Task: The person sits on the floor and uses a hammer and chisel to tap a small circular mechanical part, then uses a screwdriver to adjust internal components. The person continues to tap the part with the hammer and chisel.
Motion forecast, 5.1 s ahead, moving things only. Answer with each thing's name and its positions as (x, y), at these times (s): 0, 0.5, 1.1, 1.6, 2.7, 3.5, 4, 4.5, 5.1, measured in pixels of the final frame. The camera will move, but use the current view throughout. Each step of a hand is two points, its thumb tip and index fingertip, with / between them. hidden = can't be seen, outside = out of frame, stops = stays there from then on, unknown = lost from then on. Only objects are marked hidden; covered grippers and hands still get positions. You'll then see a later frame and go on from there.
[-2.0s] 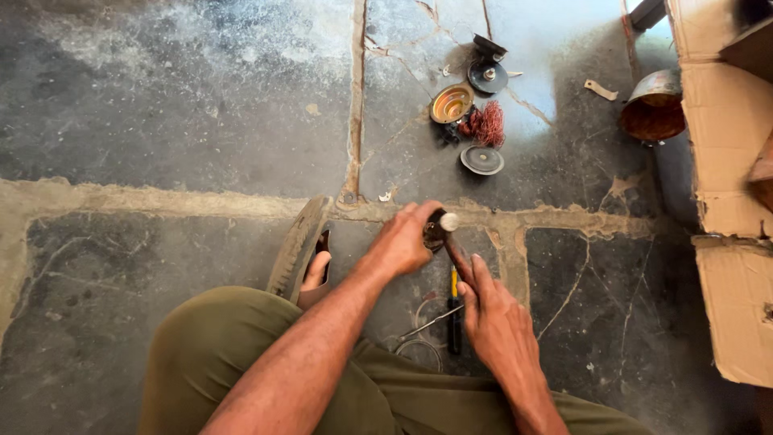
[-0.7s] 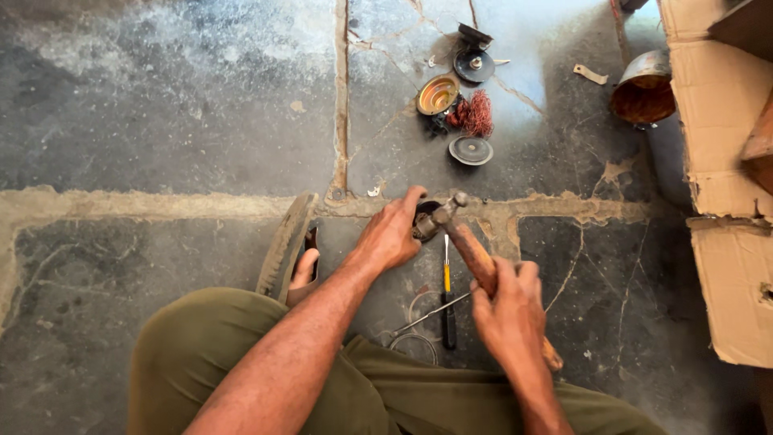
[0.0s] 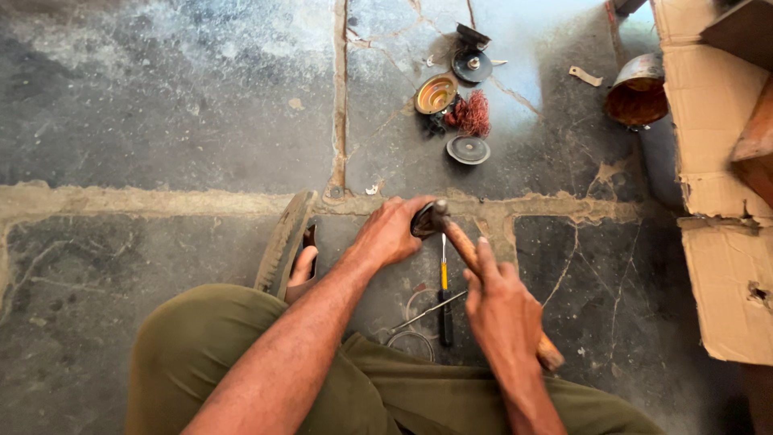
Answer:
ball-peen hammer with wooden handle: (476, 263) (484, 257) (464, 262) (479, 253) (474, 256) (457, 262) (481, 261) (474, 267) (481, 291)
round black mechanical part: (423, 220) (422, 220) (415, 221) (421, 220) (414, 218) (409, 216) (410, 213) (409, 191) (392, 200)
yellow and black screwdriver: (444, 291) (444, 291) (444, 291) (444, 291) (444, 291) (444, 291) (444, 291) (444, 291) (429, 276)
left hand: (414, 240)/(433, 200) (411, 241)/(421, 211) (414, 237)/(427, 208) (410, 236)/(428, 202) (404, 235)/(413, 190) (399, 235)/(407, 188) (405, 237)/(403, 186) (421, 195)/(423, 180) (367, 168)/(402, 166)
right hand: (470, 274)/(483, 242) (473, 272)/(494, 239) (457, 275)/(472, 241) (471, 267)/(491, 235) (461, 266)/(483, 232) (450, 271)/(465, 241) (470, 269)/(483, 241) (465, 275)/(481, 253) (411, 306)/(421, 285)

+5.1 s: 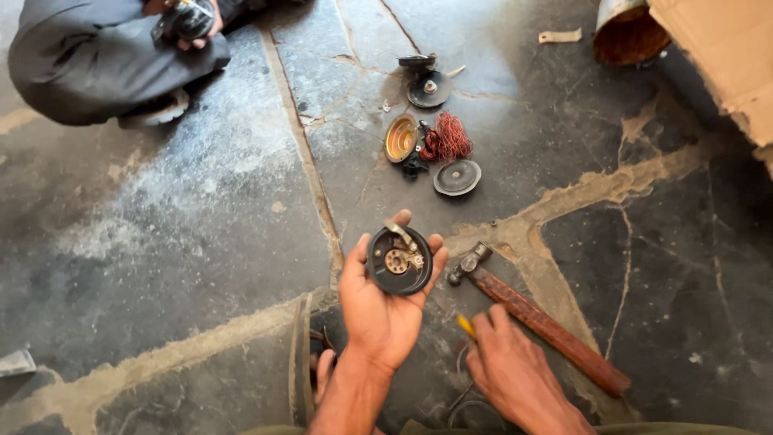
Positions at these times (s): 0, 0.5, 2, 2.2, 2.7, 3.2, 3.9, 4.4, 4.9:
round black mechanical part: (399, 260) (383, 272) (399, 283) (386, 271) (383, 270) (382, 264) (392, 269) (390, 266) (386, 268)
yellow and black screwdriver: (467, 327) (441, 303) (469, 296) (455, 302) (439, 314) (446, 314) (451, 317) (450, 319) (448, 325)
left hand: (361, 239)/(395, 222) (342, 242)/(390, 230) (365, 246)/(406, 249) (348, 239)/(393, 234) (343, 236)/(390, 232) (345, 232)/(389, 228) (365, 236)/(397, 232) (359, 231)/(398, 230) (354, 236)/(393, 233)
right hand: (472, 353)/(475, 325) (451, 346)/(441, 295) (460, 326)/(466, 281) (454, 330)/(454, 290) (443, 347)/(436, 307) (449, 340)/(441, 300) (449, 335)/(443, 306) (447, 340)/(444, 306) (444, 343)/(441, 311)

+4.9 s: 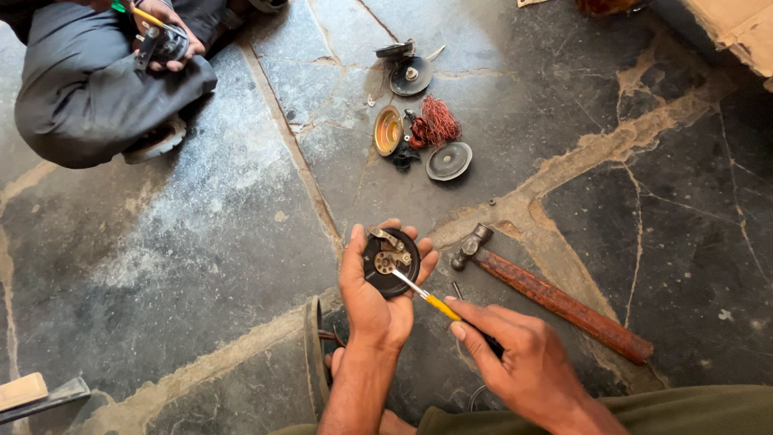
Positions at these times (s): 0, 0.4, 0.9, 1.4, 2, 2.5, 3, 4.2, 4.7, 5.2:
round black mechanical part: (390, 261) (397, 264) (398, 267) (382, 258) (351, 281) (368, 285) (372, 282) (388, 269) (368, 271) (370, 270)
yellow and black screwdriver: (446, 311) (448, 313) (442, 322) (438, 312) (434, 307) (420, 351) (410, 339) (419, 325) (432, 291) (428, 316)
left hand: (354, 233)/(393, 225) (366, 233)/(404, 229) (367, 234)/(401, 235) (356, 223)/(377, 205) (315, 254)/(328, 255) (326, 247)/(364, 236) (337, 243)/(361, 245) (344, 248)/(389, 230) (331, 252)/(360, 233) (331, 247)/(358, 232)
right hand: (455, 329)/(449, 297) (457, 333)/(453, 301) (454, 341)/(452, 309) (448, 335)/(436, 303) (436, 338)/(438, 294) (440, 385)/(426, 340) (436, 385)/(420, 332) (450, 371)/(434, 320) (445, 337)/(441, 288) (444, 355)/(433, 303)

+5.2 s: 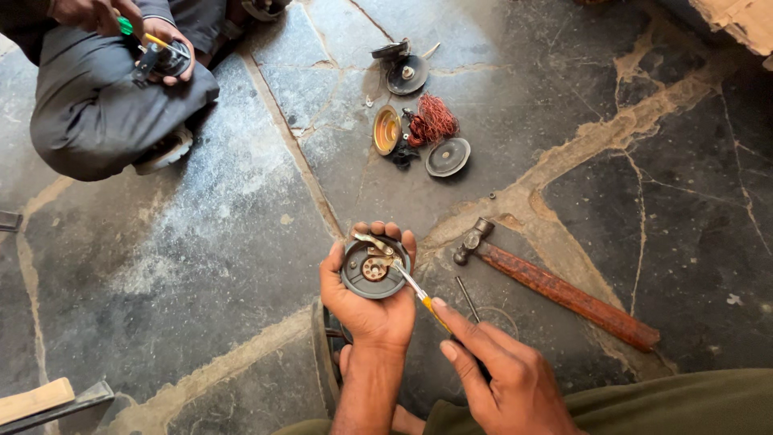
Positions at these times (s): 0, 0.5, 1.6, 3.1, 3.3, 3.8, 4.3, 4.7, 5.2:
round black mechanical part: (374, 267) (386, 265) (395, 271) (395, 271) (393, 269) (402, 270) (400, 270) (391, 271) (391, 264)
yellow and black screwdriver: (434, 311) (443, 310) (425, 295) (441, 290) (437, 291) (439, 296) (438, 298) (439, 298) (436, 290)
left hand: (335, 247)/(361, 231) (352, 242)/(372, 224) (364, 250)/(386, 232) (363, 248)/(385, 236) (361, 246)/(383, 234) (370, 245)/(394, 233) (367, 246)/(391, 233) (360, 250)/(381, 242) (356, 240)/(381, 224)
right hand: (450, 349)/(438, 297) (458, 341)/(444, 292) (445, 340)/(428, 289) (460, 340)/(441, 287) (457, 339)/(442, 286) (458, 347)/(443, 293) (458, 351)/(440, 297) (481, 341)/(439, 290) (457, 338)/(441, 284)

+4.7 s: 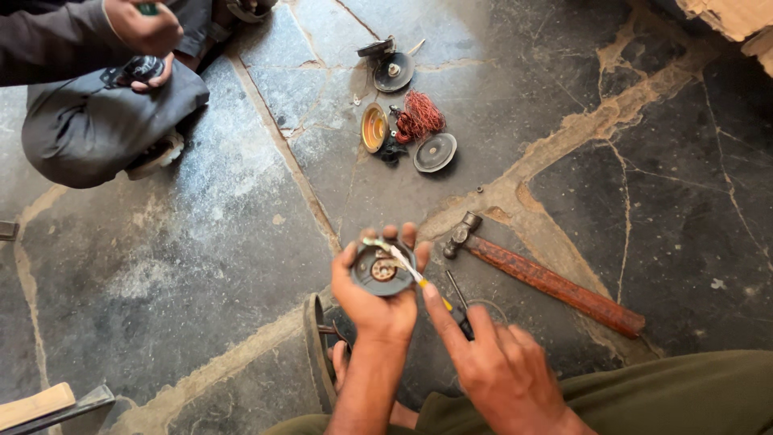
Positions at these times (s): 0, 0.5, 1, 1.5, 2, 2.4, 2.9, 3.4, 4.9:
round black mechanical part: (383, 267) (381, 259) (388, 259) (387, 261) (386, 262) (387, 263) (395, 263) (389, 256) (396, 243)
yellow and black screwdriver: (430, 291) (426, 283) (428, 284) (429, 289) (428, 288) (428, 288) (436, 287) (449, 251) (410, 292)
left hand: (351, 247)/(372, 238) (347, 237)/(371, 221) (354, 236)/(380, 220) (354, 237)/(379, 223) (352, 238)/(377, 224) (354, 239)/(379, 225) (363, 239)/(387, 228) (355, 240)/(376, 233) (337, 229)/(389, 213)
right hand: (472, 333)/(430, 283) (448, 330)/(430, 278) (467, 334)/(430, 282) (464, 342)/(432, 289) (451, 341)/(430, 286) (451, 339)/(431, 286) (480, 338)/(437, 283) (460, 291)/(458, 241) (437, 328)/(421, 288)

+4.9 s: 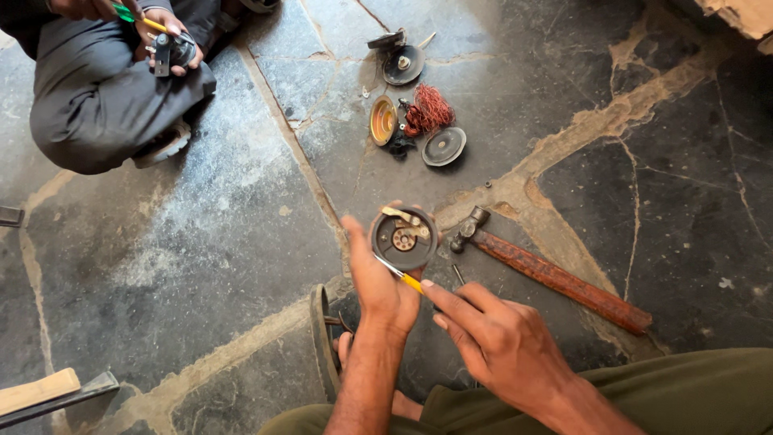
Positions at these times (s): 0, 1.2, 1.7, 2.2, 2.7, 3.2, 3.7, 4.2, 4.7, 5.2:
round black mechanical part: (402, 237) (405, 236) (403, 236) (411, 241) (401, 249) (402, 241) (405, 240) (404, 239) (406, 241) (423, 240)
yellow and black screwdriver: (417, 285) (477, 237) (458, 261) (454, 269) (455, 276) (451, 264) (456, 288) (452, 290) (445, 292) (456, 288)
left hand: (343, 222)/(396, 207) (338, 218)/(391, 202) (341, 219)/(389, 206) (366, 215)/(400, 213) (347, 223)/(400, 219) (351, 224)/(393, 215) (361, 215)/(397, 208) (361, 217)/(395, 209) (362, 222)/(399, 218) (393, 215)/(421, 215)
right hand: (443, 322)/(428, 281) (482, 279)/(491, 233) (486, 301)/(472, 266) (494, 316)/(456, 271) (469, 300)/(462, 272) (475, 309)/(460, 264) (468, 304)/(463, 278) (465, 306)/(459, 283) (461, 314)/(453, 286) (473, 296)/(456, 285)

